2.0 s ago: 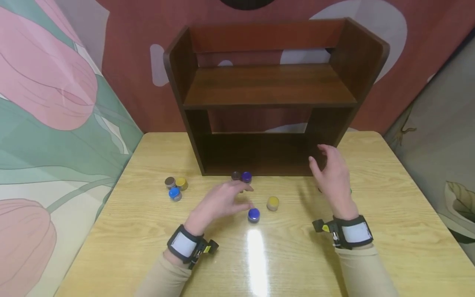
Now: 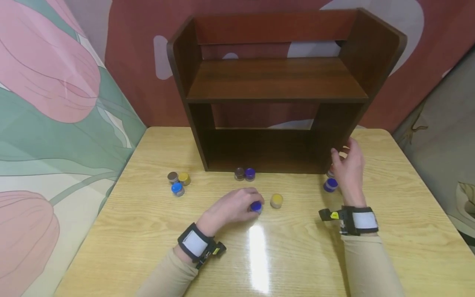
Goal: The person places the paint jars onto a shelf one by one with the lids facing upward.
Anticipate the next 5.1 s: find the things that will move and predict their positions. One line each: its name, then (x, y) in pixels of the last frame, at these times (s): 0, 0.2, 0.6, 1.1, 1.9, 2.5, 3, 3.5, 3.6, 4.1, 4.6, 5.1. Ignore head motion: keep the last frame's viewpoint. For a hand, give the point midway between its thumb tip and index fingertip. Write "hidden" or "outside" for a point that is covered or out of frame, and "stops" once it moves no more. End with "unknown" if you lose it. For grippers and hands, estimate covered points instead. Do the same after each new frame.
dark blue paint jar: (256, 207) (256, 207) (255, 200) (254, 200) (255, 201) (255, 199) (255, 199) (254, 198) (254, 198) (255, 195) (255, 191) (255, 187)
left hand: (263, 210) (262, 209) (261, 203) (259, 202) (261, 203) (260, 200) (261, 198) (260, 199) (260, 199) (260, 197) (262, 193) (261, 189)

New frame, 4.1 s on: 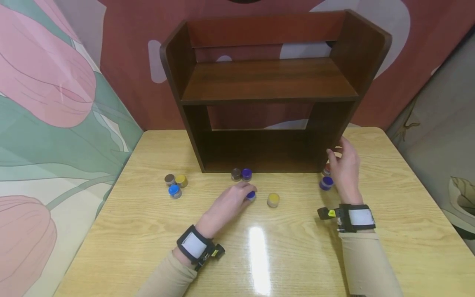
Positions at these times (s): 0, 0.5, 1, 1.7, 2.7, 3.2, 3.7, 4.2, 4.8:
dark blue paint jar: (251, 195) (252, 191) (251, 187) (251, 180) (243, 169) (243, 165) (239, 159) (237, 153) (232, 142)
left hand: (257, 196) (258, 192) (257, 189) (256, 180) (247, 169) (247, 164) (242, 158) (241, 152) (236, 141)

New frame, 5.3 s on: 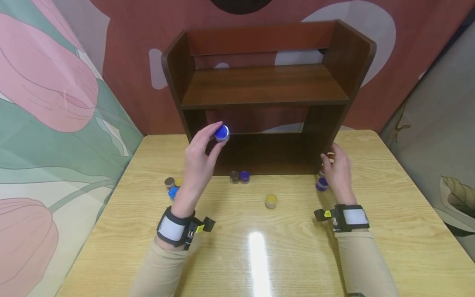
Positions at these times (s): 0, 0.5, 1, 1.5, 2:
dark blue paint jar: (221, 134) (218, 127) (217, 120) (215, 114) (210, 107)
left hand: (225, 132) (221, 126) (220, 118) (219, 112) (214, 104)

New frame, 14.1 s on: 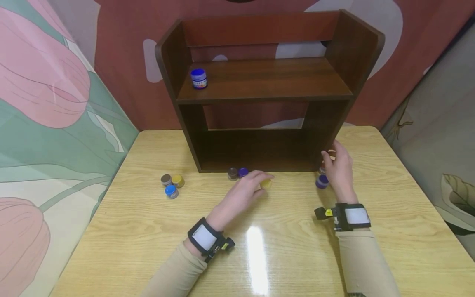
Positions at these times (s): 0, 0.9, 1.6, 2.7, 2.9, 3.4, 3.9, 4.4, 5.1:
yellow paint jar: (265, 183) (262, 177) (258, 173) (256, 169) (256, 170) (255, 169) (254, 168) (249, 163) (247, 152)
left hand: (272, 184) (267, 177) (263, 172) (260, 169) (260, 169) (259, 168) (258, 167) (254, 161) (251, 151)

